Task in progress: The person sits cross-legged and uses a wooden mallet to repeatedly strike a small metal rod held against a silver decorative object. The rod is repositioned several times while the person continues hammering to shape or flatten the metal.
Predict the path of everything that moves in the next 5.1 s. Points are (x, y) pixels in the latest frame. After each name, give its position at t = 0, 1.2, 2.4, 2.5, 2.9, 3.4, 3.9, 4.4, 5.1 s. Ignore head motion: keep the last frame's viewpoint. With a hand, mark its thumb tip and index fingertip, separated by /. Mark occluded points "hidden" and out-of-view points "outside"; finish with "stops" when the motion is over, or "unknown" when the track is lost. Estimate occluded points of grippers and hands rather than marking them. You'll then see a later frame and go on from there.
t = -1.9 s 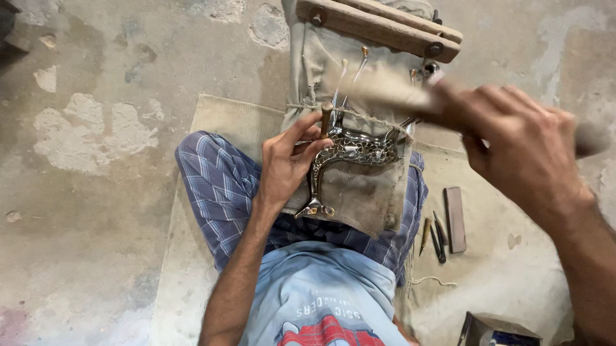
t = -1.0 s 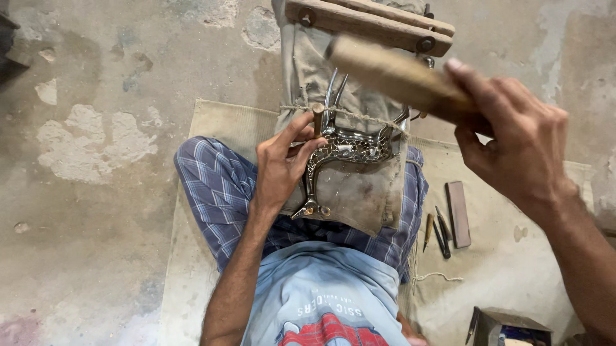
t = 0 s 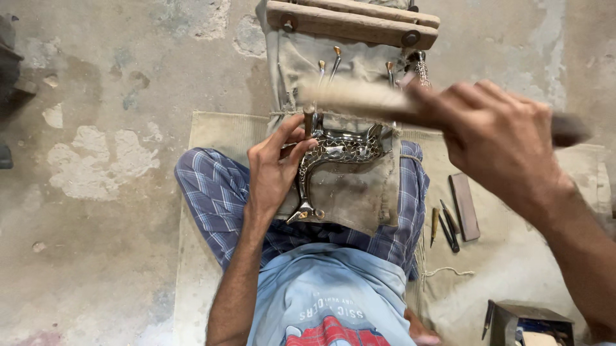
long wooden mallet: (438, 111) (428, 80) (414, 114) (416, 95) (409, 118) (432, 81) (421, 88) (433, 77) (427, 84)
small metal rod (chisel): (309, 125) (329, 115) (323, 114) (324, 113) (323, 117) stops
left hand: (310, 142)/(304, 115) (326, 136)/(329, 104) (322, 137)/(323, 104) (323, 138)/(323, 105) (324, 137)/(321, 106) stops
right hand: (447, 123)/(416, 91) (419, 145)/(435, 115) (442, 136)/(444, 115) (437, 128)/(446, 109) (438, 139)/(438, 119) (437, 130)/(449, 108) (430, 125)/(441, 103) (434, 134)/(456, 96) (442, 122)/(448, 69)

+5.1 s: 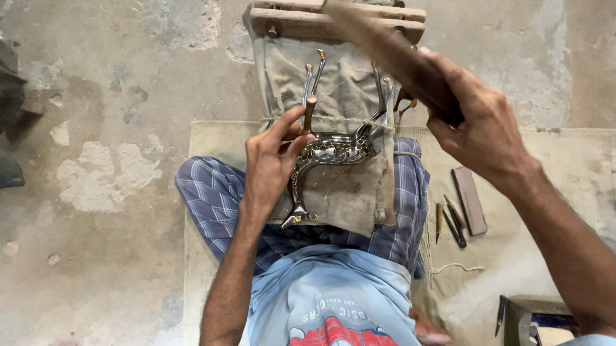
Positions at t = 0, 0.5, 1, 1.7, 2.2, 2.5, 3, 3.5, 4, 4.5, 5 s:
long wooden mallet: (414, 71) (414, 63) (422, 105) (403, 84) (408, 86) (431, 106) (417, 92) (406, 93) (422, 122) (439, 135) (431, 131)
small metal rod (chisel): (309, 115) (307, 115) (304, 121) (306, 116) (306, 117) (301, 119) (301, 119) (304, 121) (305, 128) (303, 129) (312, 115)
right hand: (434, 109)/(433, 53) (428, 107)/(432, 54) (430, 122)/(399, 90) (434, 119)/(420, 66) (435, 119)/(423, 69) (439, 118)/(404, 88) (434, 117)/(412, 73) (428, 120)/(414, 66) (426, 132)/(404, 101) (442, 141)/(419, 113) (442, 145)/(422, 114)

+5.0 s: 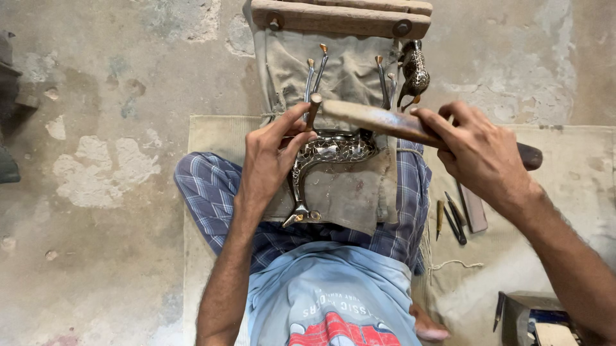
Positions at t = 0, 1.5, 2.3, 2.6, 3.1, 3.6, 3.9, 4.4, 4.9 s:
long wooden mallet: (431, 131) (423, 92) (420, 78) (436, 96) (429, 79) (423, 88) (428, 84) (426, 93) (425, 98)
right hand: (442, 144)/(423, 113) (454, 123)/(444, 67) (444, 113)/(422, 69) (442, 104)/(415, 73) (448, 115)/(445, 58) (447, 109)/(439, 58) (449, 111)/(445, 58) (443, 106)/(432, 65) (441, 108)/(429, 70)

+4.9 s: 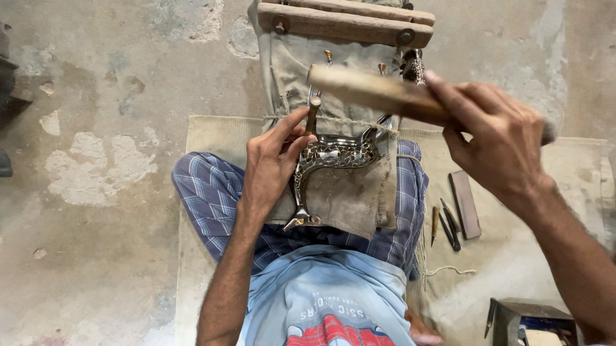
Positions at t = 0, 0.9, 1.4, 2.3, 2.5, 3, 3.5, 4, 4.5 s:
long wooden mallet: (428, 106) (436, 120) (433, 130) (415, 65) (444, 63) (441, 67) (403, 31) (414, 46) (431, 55)
small metal rod (chisel): (312, 116) (315, 118) (309, 118) (294, 107) stops
left hand: (313, 140)/(307, 106) (309, 140)/(309, 106) (304, 137)/(304, 106) (308, 130)/(293, 104) stops
right hand: (443, 116)/(434, 79) (441, 126)/(426, 98) (442, 138)/(423, 111) (419, 78)/(390, 40) (431, 62)/(387, 44) (430, 68)/(392, 41) (426, 69)/outside (427, 60)/(398, 19) (429, 64)/(400, 26)

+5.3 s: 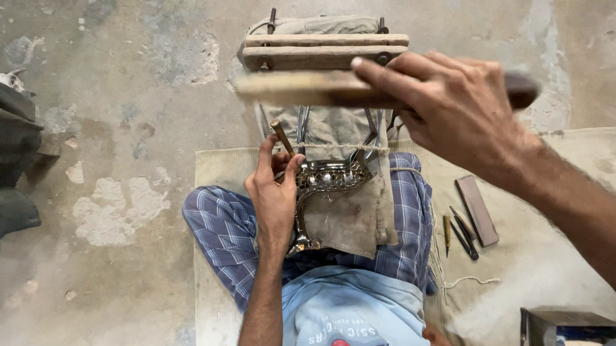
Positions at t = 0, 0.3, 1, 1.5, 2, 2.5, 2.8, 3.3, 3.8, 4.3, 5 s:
long wooden mallet: (387, 88) (374, 79) (411, 100) (409, 104) (415, 106) (405, 106) (419, 115) (404, 118) (422, 142) (472, 151) (432, 139)
small metal rod (chisel): (284, 139) (286, 142) (286, 139) (286, 140) (290, 140) (291, 139) (296, 140) (299, 138) (306, 138) (297, 144) (310, 145)
left hand: (299, 158)/(284, 136) (301, 161)/(283, 138) (298, 158)/(282, 132) (298, 158)/(283, 134) (299, 158)/(285, 131) (299, 159)/(287, 131) (301, 160)/(290, 130) (301, 161)/(293, 130) (303, 160)/(304, 129) (308, 165)/(291, 132) (320, 164)/(306, 136)
right hand: (390, 95)/(361, 65) (400, 102)/(374, 53) (410, 96)/(369, 79) (409, 100)/(369, 86) (417, 103)/(378, 86) (416, 115)/(387, 89) (424, 118)/(391, 97) (424, 144)/(412, 99) (433, 151)/(416, 122) (374, 199)/(381, 182) (452, 173)/(442, 127)

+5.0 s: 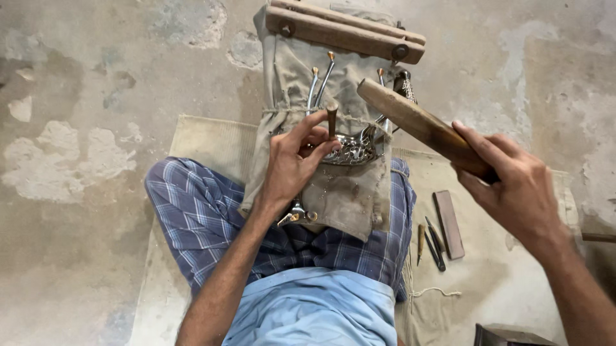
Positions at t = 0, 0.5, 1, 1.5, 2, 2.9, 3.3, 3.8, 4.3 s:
long wooden mallet: (445, 138) (469, 120) (455, 105) (469, 123) (466, 113) (470, 115) (466, 116) (473, 113) (474, 112)
right hand: (457, 173)/(459, 127) (482, 146)/(473, 99) (477, 134)/(469, 76) (480, 146)/(465, 99) (480, 139)/(473, 89) (480, 142)/(465, 90) (481, 143)/(471, 89) (484, 142)/(466, 87) (489, 138)/(470, 85)

